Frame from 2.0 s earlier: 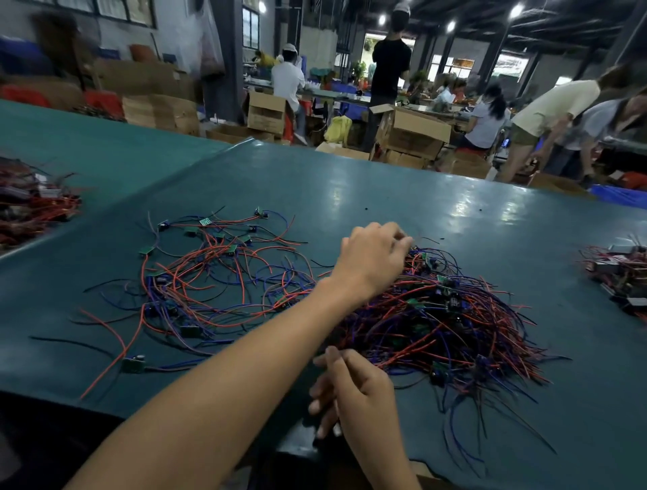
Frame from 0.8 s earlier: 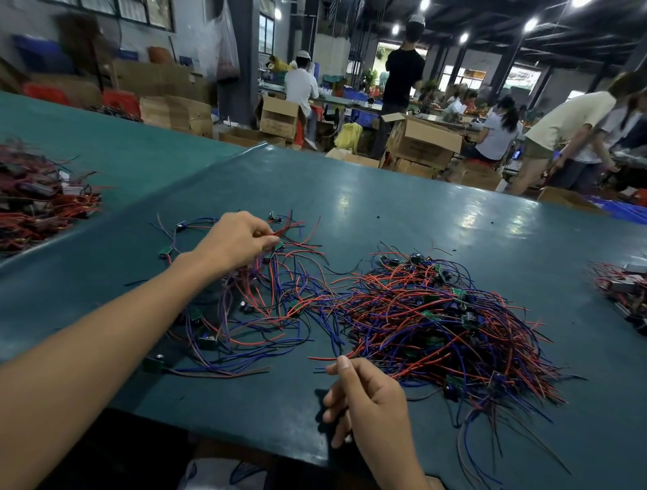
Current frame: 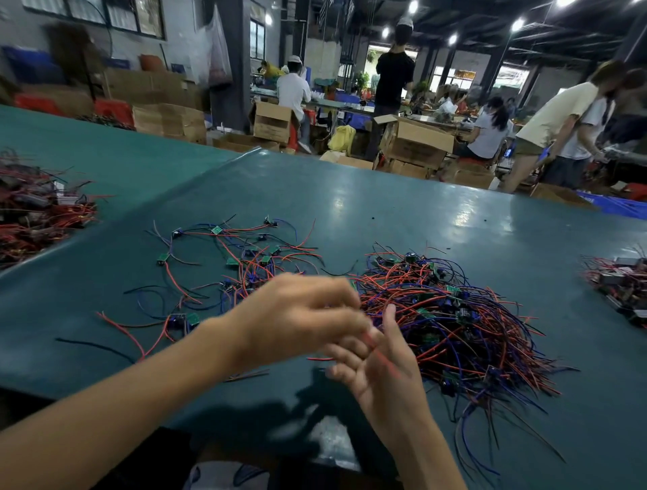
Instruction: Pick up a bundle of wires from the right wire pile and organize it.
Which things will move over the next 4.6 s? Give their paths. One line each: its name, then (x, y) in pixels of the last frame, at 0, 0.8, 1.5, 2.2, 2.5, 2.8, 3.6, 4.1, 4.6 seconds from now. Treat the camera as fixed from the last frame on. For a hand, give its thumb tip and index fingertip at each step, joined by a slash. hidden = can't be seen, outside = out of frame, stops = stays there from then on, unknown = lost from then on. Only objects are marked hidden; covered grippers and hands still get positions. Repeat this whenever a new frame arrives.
small circuit board with red and blue wires: (372, 339) (322, 309) (318, 311) (324, 332) (322, 332) (325, 316) (324, 306) (315, 314) (295, 302)
left hand: (356, 311)/(364, 310) (330, 286)/(340, 294) (317, 285)/(330, 294) (319, 277)/(325, 280) (312, 259)/(317, 262) (317, 261)/(322, 279) (321, 312)/(326, 310) (309, 303)/(321, 307) (295, 293)/(310, 303)
right hand: (381, 304)/(326, 322) (318, 305)/(319, 301) (310, 300)/(298, 303) (322, 323)/(311, 332) (321, 326)/(309, 337) (330, 307)/(315, 318) (318, 315)/(335, 284) (316, 312)/(303, 316) (299, 339)/(295, 361)

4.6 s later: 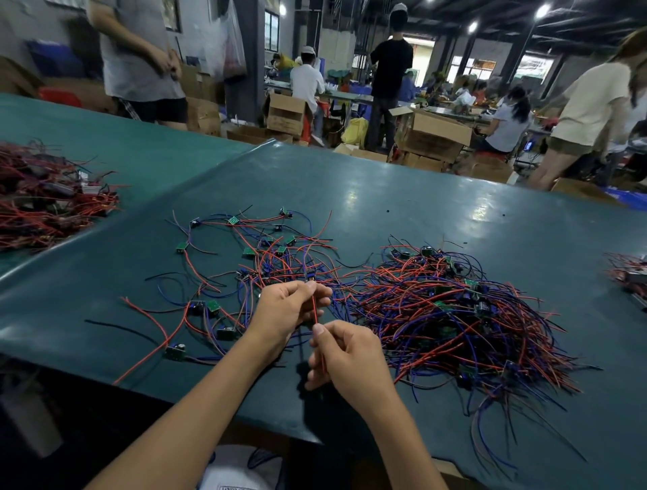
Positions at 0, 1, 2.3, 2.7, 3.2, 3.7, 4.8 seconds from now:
small circuit board with red and blue wires: (312, 292) (331, 287) (365, 291) (375, 286) (397, 273) (436, 262) hidden
left hand: (312, 283)/(327, 294) (334, 303)/(342, 305) (352, 296)/(364, 315) (339, 293)/(347, 319) (340, 301)/(342, 313) (334, 304)/(338, 308) (302, 286)/(310, 285)
right hand: (316, 327)/(312, 349) (351, 339)/(341, 351) (364, 285)/(359, 295) (386, 273)/(364, 283) (400, 270)/(378, 256) (448, 255)/(433, 264) (446, 256)/(456, 264)

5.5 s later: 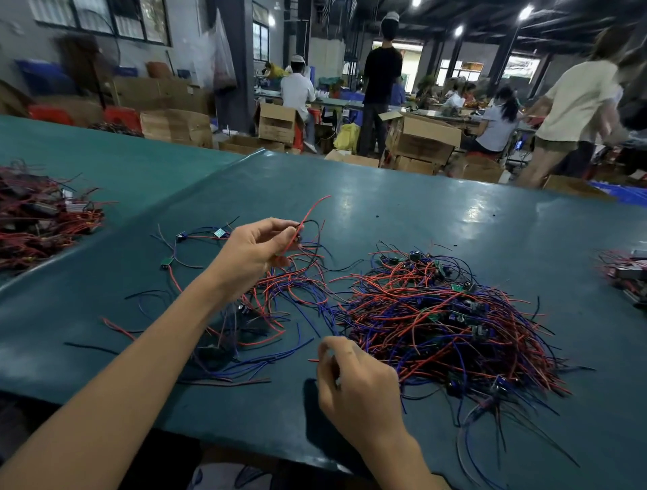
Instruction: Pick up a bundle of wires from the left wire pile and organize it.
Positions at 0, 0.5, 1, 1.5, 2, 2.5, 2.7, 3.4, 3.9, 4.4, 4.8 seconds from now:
small circuit board with red and blue wires: (295, 235) (295, 262) (311, 276) (373, 261) (466, 199) hidden hidden hidden hidden hidden hidden
small circuit board with red and blue wires: hidden hidden hidden hidden hidden hidden hidden (262, 274) (289, 205) (294, 266) (290, 275)
left hand: (292, 234)/(300, 229) (296, 255)/(311, 250) (305, 274)/(322, 272) (332, 288)/(338, 291) (347, 302)/(347, 326) (310, 292)/(318, 294) (247, 291)/(256, 293) (259, 273)/(263, 266) (283, 201)/(291, 209) (292, 263)/(305, 271) (289, 270)/(301, 267)
right hand: (324, 356)/(324, 351) (328, 347)/(327, 341) (348, 337)/(344, 327) (364, 265)/(362, 265) (458, 193)/(461, 195) (458, 237)/(466, 234) (413, 240)/(407, 237) (307, 324)/(311, 328) (306, 323)/(309, 328) (324, 317)/(321, 285) (337, 312)/(325, 292)

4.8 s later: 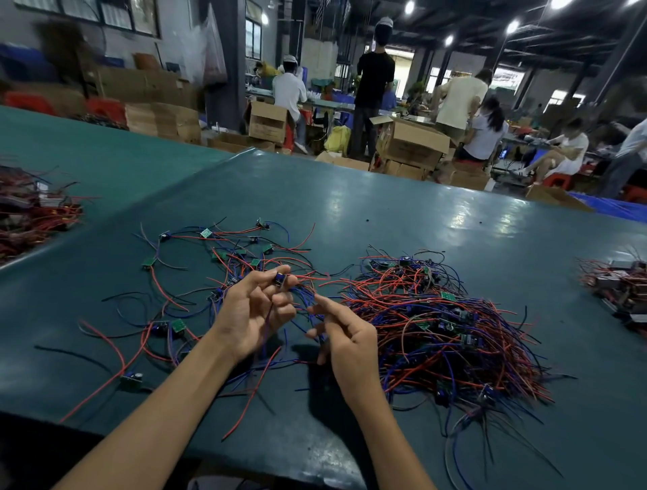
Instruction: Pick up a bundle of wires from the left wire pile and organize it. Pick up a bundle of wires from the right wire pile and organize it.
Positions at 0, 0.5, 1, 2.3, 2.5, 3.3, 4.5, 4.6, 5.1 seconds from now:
small circuit board with red and blue wires: (280, 279) (324, 314) (323, 310) (321, 322) (319, 320) (298, 288) stops
left hand: (278, 275)/(291, 271) (322, 314)/(331, 306) (322, 310)/(326, 304) (321, 317)/(326, 316) (319, 312)/(327, 314) (292, 281)/(302, 280) (289, 281)/(295, 275) (289, 281)/(296, 271) (295, 284)/(301, 266)
right hand: (327, 318)/(315, 297) (315, 288)/(307, 298) (317, 274)/(331, 298) (334, 230)/(335, 246) (330, 230)/(353, 246) (304, 295)/(315, 308) (356, 350)/(334, 377) (364, 349)/(336, 375) (361, 356)/(339, 379)

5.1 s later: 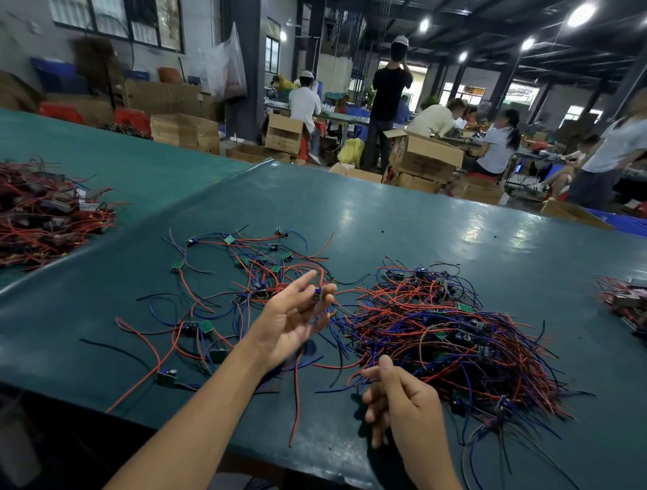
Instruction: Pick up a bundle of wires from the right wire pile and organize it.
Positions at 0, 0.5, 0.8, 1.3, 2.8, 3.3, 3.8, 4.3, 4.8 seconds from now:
small circuit board with red and blue wires: (317, 292) (321, 291) (332, 285) (421, 284) hidden hidden hidden hidden hidden
small circuit board with red and blue wires: hidden hidden hidden hidden hidden (275, 246) (335, 293) (343, 322) (341, 321)
left hand: (316, 290)/(321, 274) (323, 292)/(309, 270) (331, 282)/(312, 259) (368, 269)/(357, 248) (269, 288)/(252, 294) (277, 249)/(275, 247) (331, 302)/(344, 295) (348, 324)/(351, 324) (345, 326)/(347, 327)
right hand: (380, 362)/(359, 383) (360, 366)/(343, 382) (324, 309)/(310, 309) (439, 280)/(432, 283) (331, 368)/(327, 364) (333, 363)/(329, 355) (354, 290)/(342, 302) (339, 306)/(340, 320) (367, 262)/(370, 278)

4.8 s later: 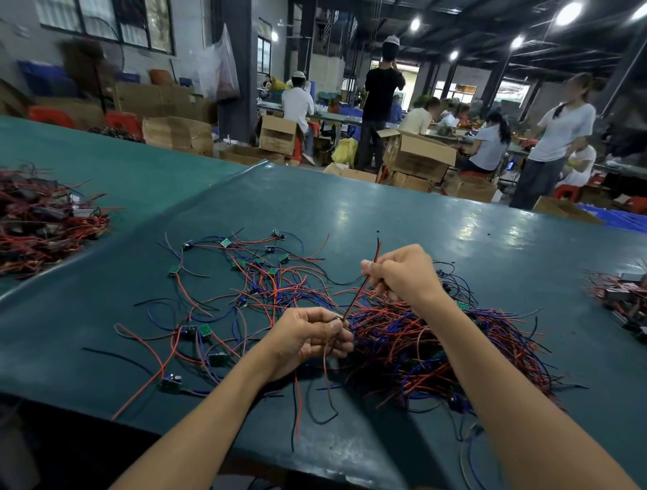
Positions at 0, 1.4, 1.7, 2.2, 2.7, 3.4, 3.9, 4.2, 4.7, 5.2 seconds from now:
small circuit board with red and blue wires: (339, 322) (312, 293) (313, 302) (310, 303) (298, 295) (286, 285) (296, 286) (306, 281) (471, 318) hidden
left hand: (343, 328)/(345, 328) (313, 288)/(320, 294) (312, 297)/(315, 303) (305, 292)/(311, 298) (297, 294)/(310, 291) (289, 288)/(304, 276) (292, 281)/(309, 287) (306, 276)/(316, 282) (481, 303)/(472, 301) (355, 253)/(353, 244)
right hand: (363, 264)/(367, 279) (307, 302)/(300, 318) (317, 325)/(314, 350) (332, 365)/(326, 386) (349, 350)/(332, 379) (364, 346)/(333, 376) (363, 347)/(333, 375) (359, 347)/(333, 375) (346, 360)/(345, 397) (359, 343)/(343, 367)

